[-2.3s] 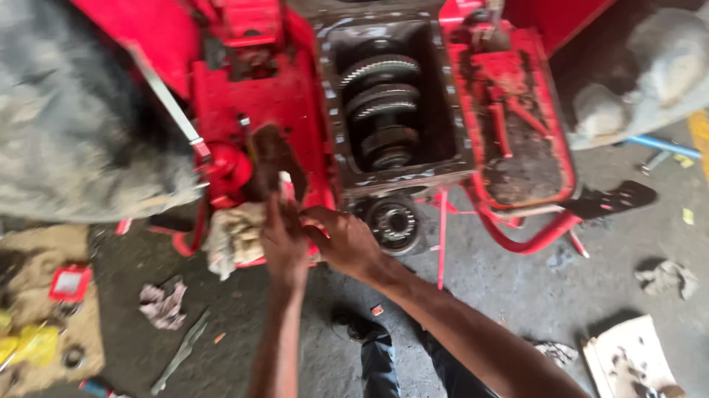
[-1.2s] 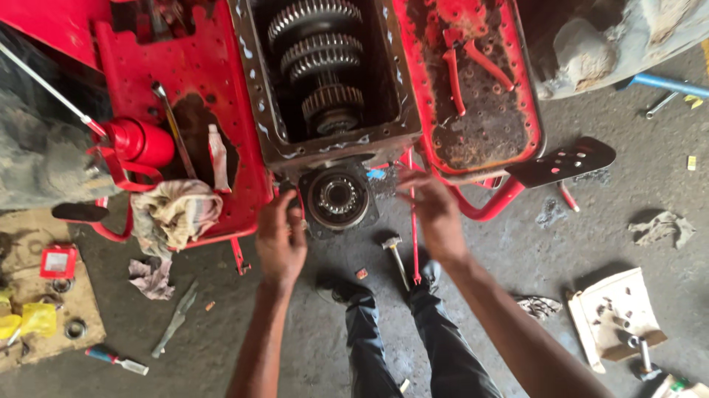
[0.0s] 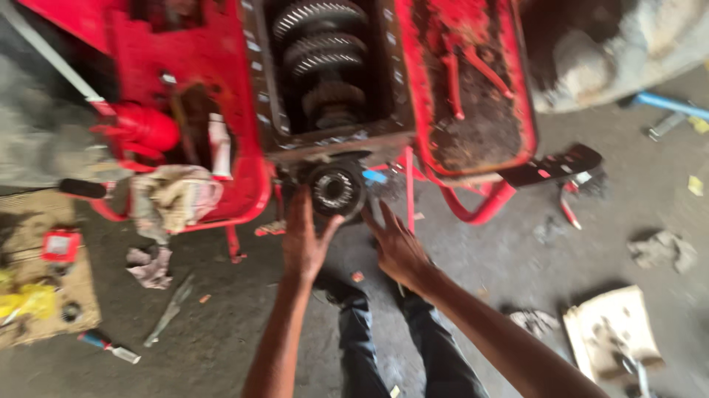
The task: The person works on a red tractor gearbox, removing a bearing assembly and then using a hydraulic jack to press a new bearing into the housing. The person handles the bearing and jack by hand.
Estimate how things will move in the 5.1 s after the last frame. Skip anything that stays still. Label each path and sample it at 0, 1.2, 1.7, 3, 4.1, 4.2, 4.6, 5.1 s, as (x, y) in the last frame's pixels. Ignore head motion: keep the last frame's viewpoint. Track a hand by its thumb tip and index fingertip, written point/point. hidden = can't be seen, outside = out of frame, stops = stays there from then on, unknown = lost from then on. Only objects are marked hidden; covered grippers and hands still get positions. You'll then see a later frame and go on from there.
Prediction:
left hand: (337, 227)/(301, 197) (231, 230)/(229, 216) (234, 221)/(227, 208) (257, 234)/(248, 218) (247, 235)/(239, 220) stops
right hand: (383, 253)/(365, 224) (362, 230)/(363, 180) (345, 226)/(344, 177) (297, 220)/(287, 178) (353, 294)/(332, 257) (351, 293)/(331, 258) (371, 290)/(345, 261) (351, 293)/(373, 261)

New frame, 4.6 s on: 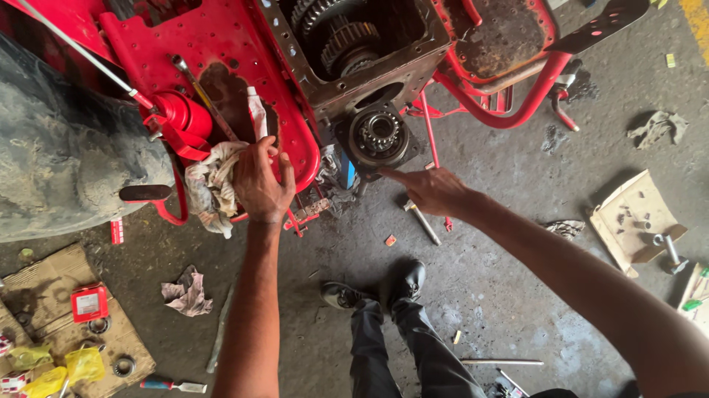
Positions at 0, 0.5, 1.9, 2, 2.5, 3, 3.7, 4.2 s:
left hand: (283, 152)/(272, 138) (280, 153)/(272, 140) (292, 156)/(285, 140) (292, 157)/(284, 142) (289, 165)/(278, 149) (289, 166)/(279, 149) (296, 156)/(288, 140) (299, 158)/(291, 141)
right hand: (409, 190)/(378, 169) (390, 203)/(402, 168) (336, 36)/outside (328, 22)/outside (304, 19)/(264, 16) (378, 143)/(354, 136) (367, 183)/(360, 137) (374, 204)/(368, 153)

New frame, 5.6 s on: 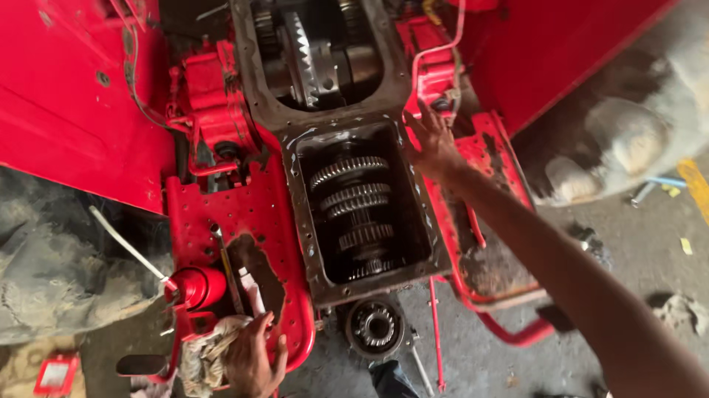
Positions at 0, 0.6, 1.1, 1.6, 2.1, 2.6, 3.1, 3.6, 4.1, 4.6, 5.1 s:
left hand: (281, 333)/(268, 313) (283, 342)/(264, 318) (290, 340)/(271, 313) (293, 338)/(276, 313) (294, 337)/(278, 312) (293, 336)/(276, 311) (293, 330)/(279, 305) (295, 342)/(289, 318) (289, 333)/(280, 310) stops
right hand: (400, 143)/(399, 107) (350, 158)/(365, 120) (320, 162)/(330, 126) (300, 167)/(301, 136) (310, 172)/(304, 148) (315, 194)/(301, 167) (345, 247)/(321, 224) (447, 357)/(421, 332) (430, 338)/(403, 304) (427, 332)/(409, 286) (402, 372)/(408, 312)

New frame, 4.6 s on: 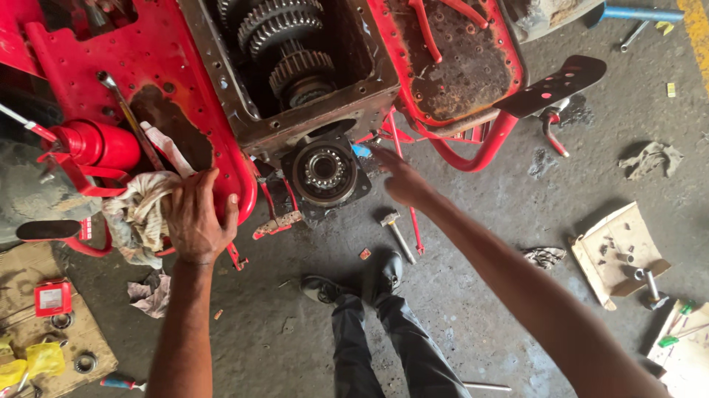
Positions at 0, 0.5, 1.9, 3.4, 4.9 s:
left hand: (233, 193)/(213, 169) (235, 193)/(215, 168) (242, 189)/(223, 165) (255, 196)/(235, 169) (250, 206)/(226, 178)
right hand: (390, 188)/(367, 144) (364, 223)/(368, 168) (385, 102)/(396, 43) (311, 4)/outside outside

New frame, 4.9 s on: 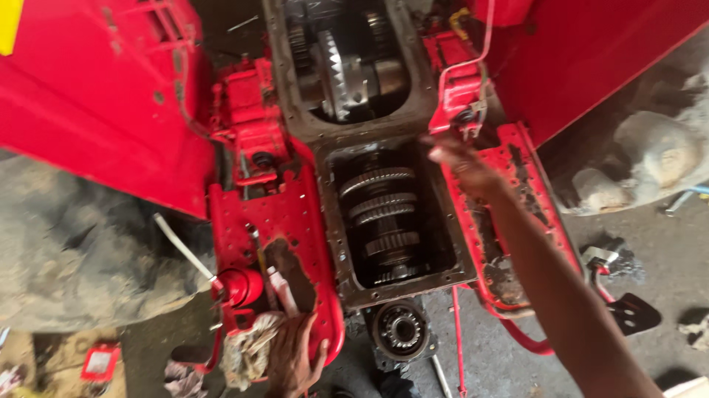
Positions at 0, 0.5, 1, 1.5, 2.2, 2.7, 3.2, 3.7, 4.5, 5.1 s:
left hand: (325, 339)/(311, 311) (326, 337)/(313, 311) (328, 338)/(316, 312) (328, 337)/(316, 312) (329, 337)/(318, 311) (331, 337)/(320, 312) (330, 335)/(319, 311) (332, 331)/(320, 308) (344, 373)/(347, 356) (411, 340)/(389, 324)
right hand: (431, 157)/(422, 140) (355, 190)/(347, 163) (358, 204)/(342, 175) (359, 179)/(339, 154) (351, 206)/(324, 173) (375, 251)/(348, 235) (392, 270)/(346, 257) (406, 263)/(389, 262) (449, 339)/(439, 297) (444, 327)/(438, 282)

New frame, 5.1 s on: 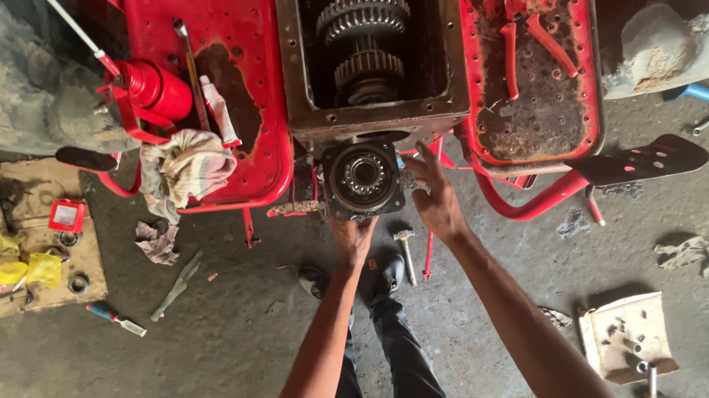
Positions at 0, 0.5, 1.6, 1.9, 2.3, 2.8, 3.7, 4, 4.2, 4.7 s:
bearing assembly with square flange: (363, 176) (362, 193) (360, 213) (364, 215) (364, 201) (353, 189) (345, 187) (343, 186) (343, 185) (348, 182)
left hand: (381, 205)/(358, 181) (365, 222)/(353, 194) (354, 232)/(348, 193) (358, 235)/(353, 197) (358, 223)/(354, 190) (351, 215)/(345, 186) (335, 211)/(341, 198) (337, 208)/(344, 195) (330, 206)/(340, 197) (324, 208)/(329, 204)
right hand: (420, 194)/(424, 142) (425, 209)/(407, 167) (426, 223)/(401, 191) (438, 230)/(417, 195) (417, 230)/(406, 191) (428, 228)/(416, 184) (419, 191)/(377, 175) (402, 188)/(369, 158) (415, 187)/(371, 161) (391, 181)/(399, 157)

